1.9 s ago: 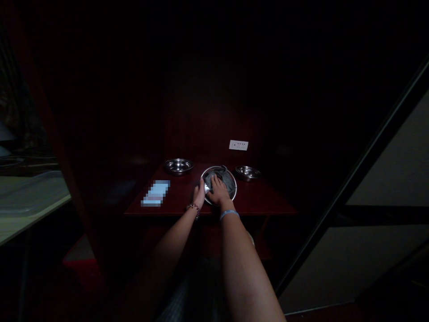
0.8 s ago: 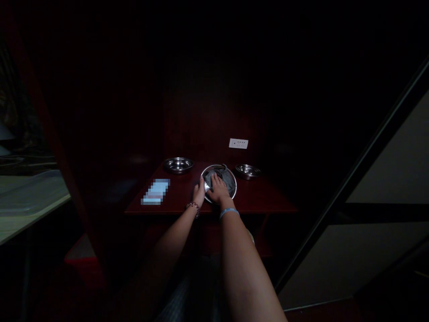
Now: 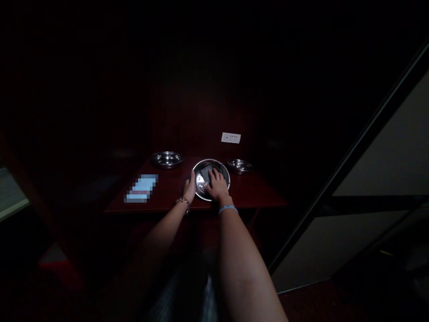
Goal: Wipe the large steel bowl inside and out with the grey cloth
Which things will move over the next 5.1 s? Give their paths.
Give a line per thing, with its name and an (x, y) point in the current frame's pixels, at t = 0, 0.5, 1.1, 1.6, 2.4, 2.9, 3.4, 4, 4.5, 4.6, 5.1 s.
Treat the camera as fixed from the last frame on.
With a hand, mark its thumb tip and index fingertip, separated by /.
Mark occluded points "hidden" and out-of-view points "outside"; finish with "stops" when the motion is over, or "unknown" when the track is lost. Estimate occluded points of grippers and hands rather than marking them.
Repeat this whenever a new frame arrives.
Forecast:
large steel bowl: (211, 180) (212, 181) (212, 180) (212, 180) (212, 180) (212, 181) (212, 180) (209, 178) (202, 175) stops
grey cloth: (210, 174) (211, 175) (209, 172) (215, 175) (204, 178) (208, 177) (211, 175) (206, 182) (198, 181) stops
right hand: (207, 185)/(209, 170) (207, 182)/(209, 169) (204, 176)/(203, 173) (210, 174)/(209, 171) (198, 175)/(195, 178) (198, 184)/(200, 174) (206, 180)/(206, 171) (205, 183)/(209, 179) (198, 184)/(198, 182) (195, 185)/(196, 183) (200, 188)/(197, 182)

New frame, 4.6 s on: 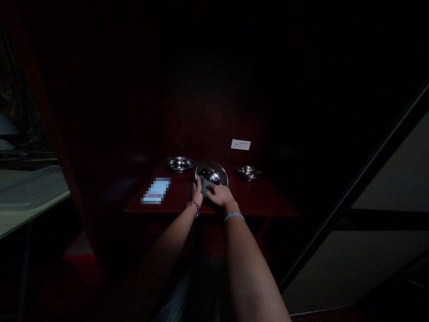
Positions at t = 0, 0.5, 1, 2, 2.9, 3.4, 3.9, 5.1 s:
grey cloth: (207, 187) (208, 186) (214, 187) (214, 170) hidden hidden (223, 178) (207, 175)
right hand: (205, 190)/(205, 187) (210, 192)/(207, 187) (216, 189)/(213, 187) (215, 170)/(215, 171) unknown

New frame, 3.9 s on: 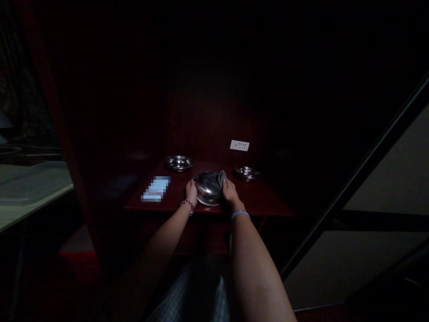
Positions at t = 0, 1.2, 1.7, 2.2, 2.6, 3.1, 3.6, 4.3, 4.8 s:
grey cloth: (222, 179) (207, 176) (222, 180) (221, 179) (212, 176) (212, 178) (201, 180) (221, 182) (214, 178)
right hand: (223, 178)/(220, 178) (200, 179)/(199, 172) (222, 179)/(224, 178) (221, 179)/(224, 176) (216, 173)/(211, 173) (210, 177)/(212, 170) (198, 180)/(198, 171) (224, 179)/(225, 182) (211, 176)/(216, 172)

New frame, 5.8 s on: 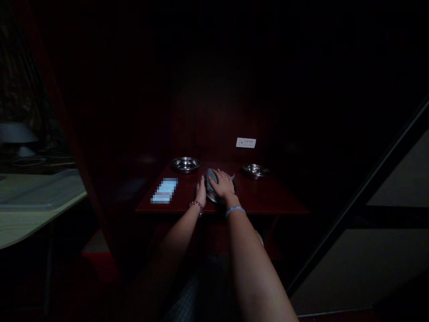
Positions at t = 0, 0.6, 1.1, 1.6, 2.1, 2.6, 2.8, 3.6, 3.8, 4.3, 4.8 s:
grey cloth: (214, 180) (215, 180) (214, 179) (214, 180) (215, 180) (215, 179) (215, 180) (232, 184) (223, 179) (212, 180) (226, 181)
right hand: (209, 177)/(212, 170) (210, 177)/(212, 170) (210, 177)/(212, 170) (210, 177)/(212, 170) (210, 178)/(212, 170) (211, 177)/(212, 170) (211, 177)/(213, 170) (232, 179)/(234, 183) (219, 177)/(225, 173) (202, 179)/(199, 174) (225, 178)/(224, 172)

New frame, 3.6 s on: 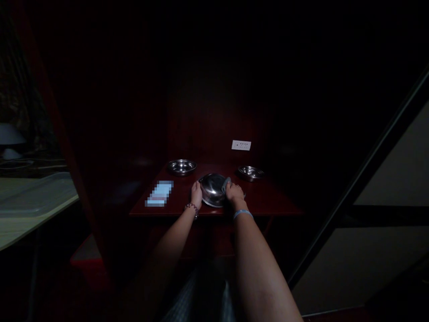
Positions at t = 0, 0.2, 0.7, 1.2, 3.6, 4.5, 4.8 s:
grey cloth: (228, 186) (219, 181) (208, 182) (221, 183) (229, 187) (206, 183) (222, 184)
right hand: (228, 181)/(229, 185) (215, 179)/(221, 175) (197, 181)/(195, 176) (221, 180)/(220, 174) (230, 182)/(230, 182) (195, 184)/(193, 178) (220, 180)/(219, 175)

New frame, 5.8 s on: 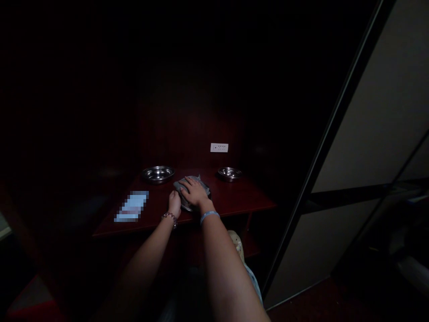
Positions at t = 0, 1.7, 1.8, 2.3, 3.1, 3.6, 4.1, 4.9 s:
grey cloth: (190, 187) (201, 186) (201, 186) (195, 188) (200, 187) (202, 187) (201, 187) (209, 189)
right hand: (181, 187)/(179, 181) (198, 183)/(200, 178) (198, 183)/(200, 178) (185, 185)/(184, 178) (192, 184)/(194, 177) (195, 184)/(195, 178) (194, 183)/(196, 178) (206, 181)/(206, 181)

